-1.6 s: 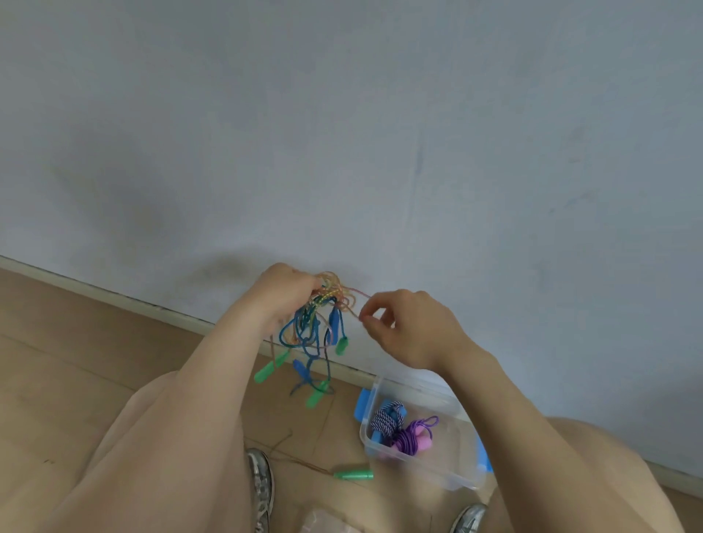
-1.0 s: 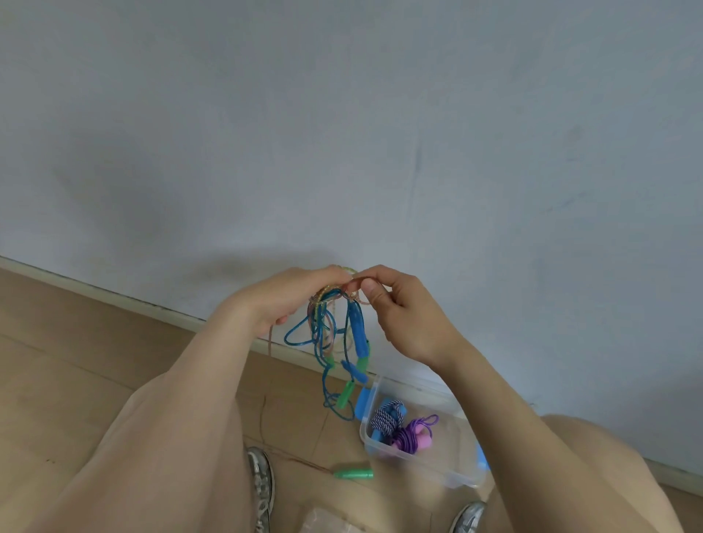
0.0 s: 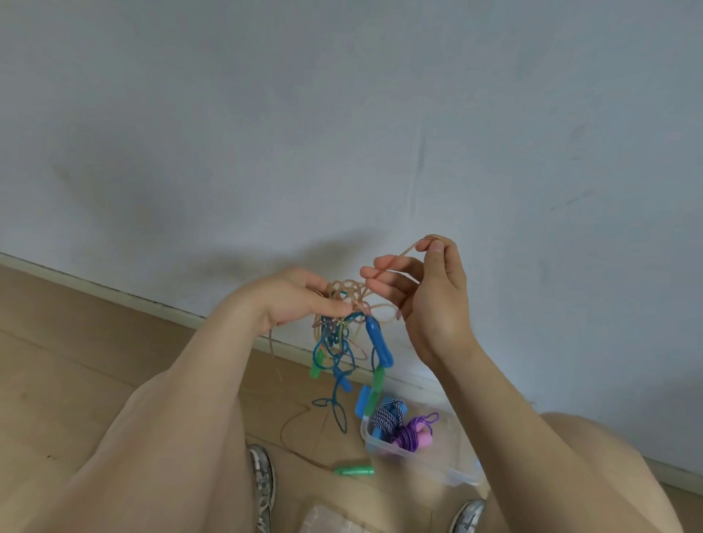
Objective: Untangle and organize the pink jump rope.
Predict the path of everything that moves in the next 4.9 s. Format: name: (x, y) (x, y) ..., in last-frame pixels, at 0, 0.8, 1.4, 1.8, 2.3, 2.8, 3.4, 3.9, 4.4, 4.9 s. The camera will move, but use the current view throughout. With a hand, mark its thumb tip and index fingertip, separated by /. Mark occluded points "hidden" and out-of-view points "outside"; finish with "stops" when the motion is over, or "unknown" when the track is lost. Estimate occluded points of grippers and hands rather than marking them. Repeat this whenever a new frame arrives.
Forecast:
tangled bundle of pink, blue and yellow jump ropes: (343, 325) (311, 334) (314, 328) (325, 337) (339, 338) (347, 335) (349, 328) (350, 321) (350, 315) (360, 318)
left hand: (357, 311)/(342, 311) (300, 296)/(296, 303) (313, 299)/(300, 305) (323, 308)/(300, 315) (311, 307)/(304, 309) (327, 334)/(325, 315) (337, 303)/(329, 310) (332, 292)/(333, 293) (334, 285)/(330, 285) (329, 290)/(338, 281)
right hand: (437, 246)/(416, 250) (390, 342)/(360, 352) (388, 274)/(378, 297) (419, 259)/(410, 270) (366, 316)/(354, 318) (365, 302)/(369, 314) (383, 295)/(371, 307) (383, 287)/(372, 298) (386, 280)/(377, 292) (388, 280)/(381, 290)

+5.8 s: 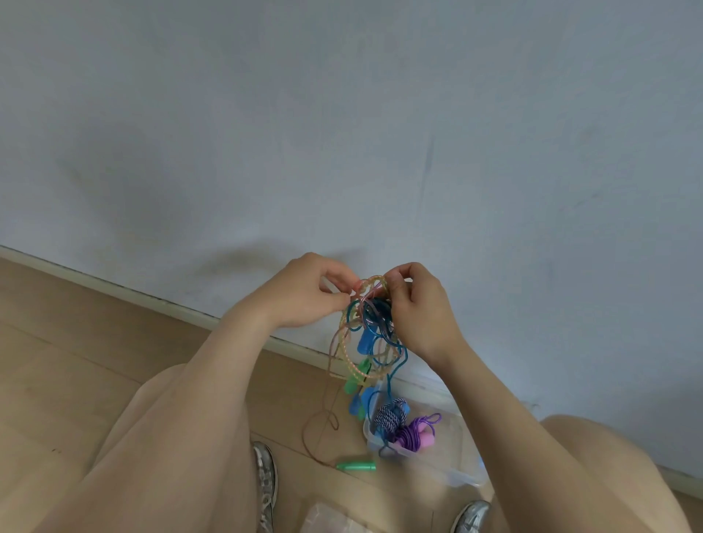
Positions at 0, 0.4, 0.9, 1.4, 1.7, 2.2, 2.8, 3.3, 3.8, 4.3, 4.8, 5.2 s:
tangled bundle of pink, blue and yellow jump ropes: (371, 324) (359, 318) (371, 334) (365, 345) (360, 329) (358, 332) (351, 328) (325, 299) (339, 305) (344, 320) (356, 334) (339, 354)
left hand: (349, 297)/(363, 295) (351, 269)/(350, 271) (368, 295)/(361, 290) (367, 308)/(362, 305) (350, 284)/(346, 303) (353, 285)/(348, 301) (320, 295)/(305, 307) (298, 239)/(299, 265) (320, 240)/(330, 250) (343, 288)/(363, 267) (355, 319)/(374, 287) (347, 339)/(347, 326)
right hand: (394, 273)/(386, 282) (394, 278)/(390, 288) (391, 270)/(390, 280) (385, 271)/(386, 283) (403, 286)/(382, 285) (360, 300)/(358, 311) (418, 254)/(409, 264) (410, 264)/(406, 290) (380, 324)/(373, 299) (359, 282)/(356, 292) (372, 273)/(370, 284) (439, 242)/(432, 255)

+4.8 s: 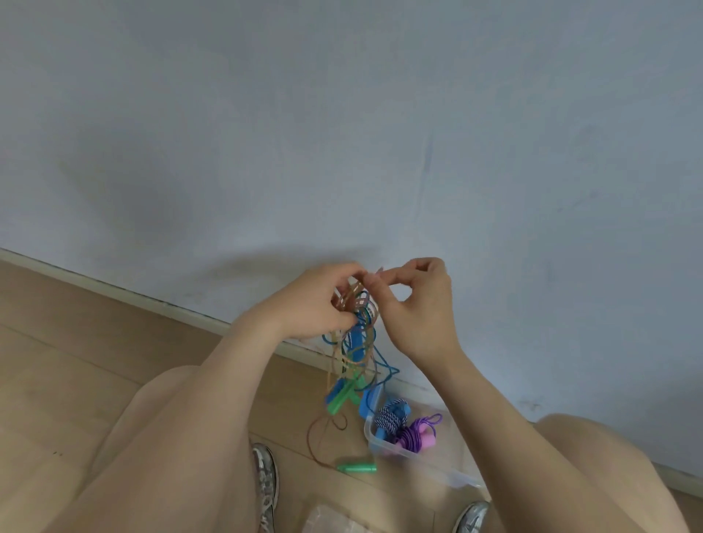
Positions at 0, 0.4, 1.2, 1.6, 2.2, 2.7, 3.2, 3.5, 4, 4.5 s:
tangled bundle of pink, blue and yellow jump ropes: (356, 335) (339, 355) (350, 339) (355, 335) (327, 352) (325, 359) (320, 362) (357, 404) (337, 375) (353, 376)
left hand: (354, 320)/(373, 288) (347, 340)/(347, 327) (344, 310)/(344, 315) (342, 317)/(342, 298) (314, 320)/(332, 307) (352, 339)/(341, 318) (306, 346)/(309, 323) (359, 348)/(360, 362) (368, 272)/(376, 288) (360, 287)/(382, 279)
right hand: (372, 274)/(369, 285) (438, 243)/(431, 256) (370, 315)/(376, 325) (391, 276)/(391, 313) (471, 254)/(450, 277) (404, 318)/(399, 300) (446, 251)/(421, 261) (474, 243)/(447, 249) (388, 309)/(389, 295) (376, 276)/(362, 286)

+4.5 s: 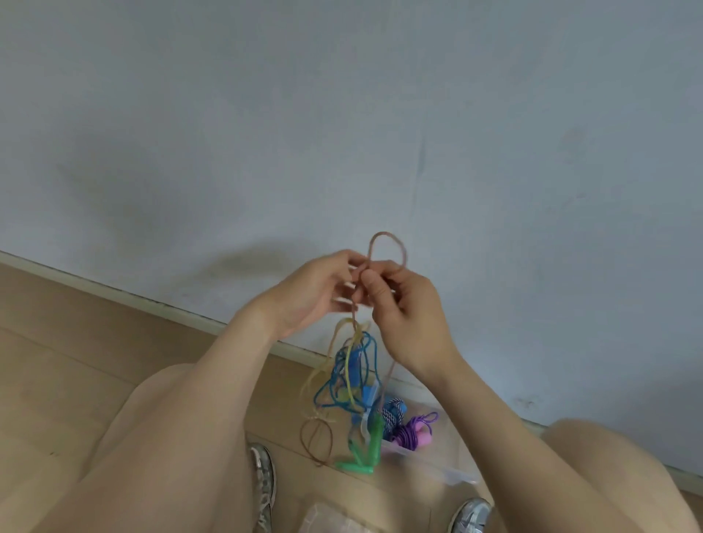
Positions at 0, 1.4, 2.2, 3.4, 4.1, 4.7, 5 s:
tangled bundle of pink, blue and yellow jump ropes: (349, 371) (319, 346) (331, 355) (347, 328) (363, 304) (365, 305) (369, 305)
left hand: (356, 285)/(377, 277) (343, 305)/(323, 304) (353, 320)/(352, 297) (336, 298)/(334, 273) (353, 291)/(358, 296) (349, 265)/(351, 277) (353, 277)/(356, 289)
right hand: (371, 274)/(358, 284) (413, 424)/(433, 427) (366, 306)/(355, 301) (368, 298)/(366, 308) (402, 275)/(391, 282) (395, 277)/(389, 282) (400, 279)/(406, 272)

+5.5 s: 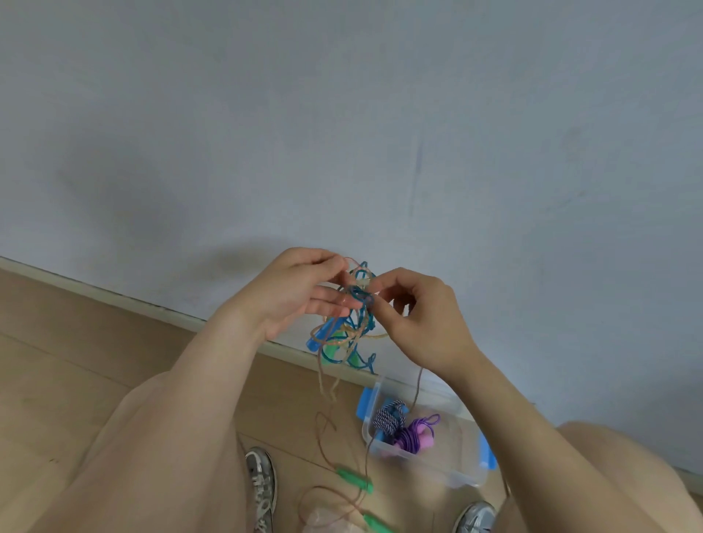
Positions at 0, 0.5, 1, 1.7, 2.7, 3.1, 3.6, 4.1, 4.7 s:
tangled bundle of pink, blue and yellow jump ropes: (349, 319) (344, 312) (353, 316) (359, 340) (363, 314) (363, 317) (362, 320) (363, 323) (376, 329)
left hand: (343, 265)/(351, 277) (332, 286)/(348, 272) (344, 284)/(334, 289) (357, 301)/(353, 310) (347, 278)/(352, 287) (356, 273)/(356, 279) (353, 288)/(359, 285) (344, 306)/(345, 304) (364, 304)/(374, 286)
right hand: (372, 295)/(367, 295) (385, 286)/(388, 282) (393, 287)/(405, 299) (367, 294)/(370, 310) (373, 304)/(369, 282) (365, 294)/(367, 304) (376, 292)/(378, 304) (386, 290)/(380, 312) (389, 274)/(373, 298)

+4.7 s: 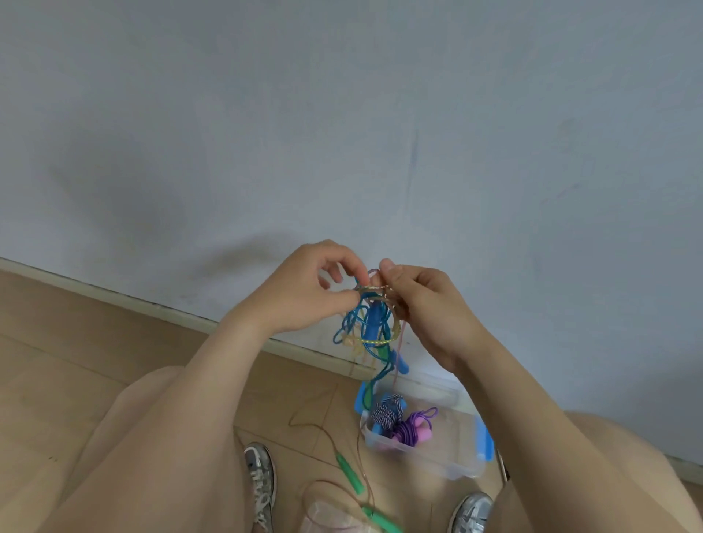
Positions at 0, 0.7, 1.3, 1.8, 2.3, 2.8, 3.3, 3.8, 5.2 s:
tangled bundle of pink, blue and yellow jump ropes: (371, 322) (378, 307) (380, 326) (371, 321) (358, 314) (364, 314) (362, 318) (345, 334) (353, 358)
left hand: (359, 298)/(369, 280) (315, 318)/(335, 321) (383, 317)/(379, 295) (371, 293)/(375, 289) (345, 262)/(349, 263) (321, 237)/(329, 238) (316, 287)/(310, 291) (319, 311)/(300, 307) (316, 221)/(321, 238)
right hand: (384, 267)/(369, 291) (416, 256)/(404, 266) (415, 253)/(407, 264) (409, 256)/(395, 265) (366, 272)/(371, 282) (378, 304)/(379, 311) (379, 300)/(420, 307) (386, 302)/(381, 293) (338, 334)/(336, 331)

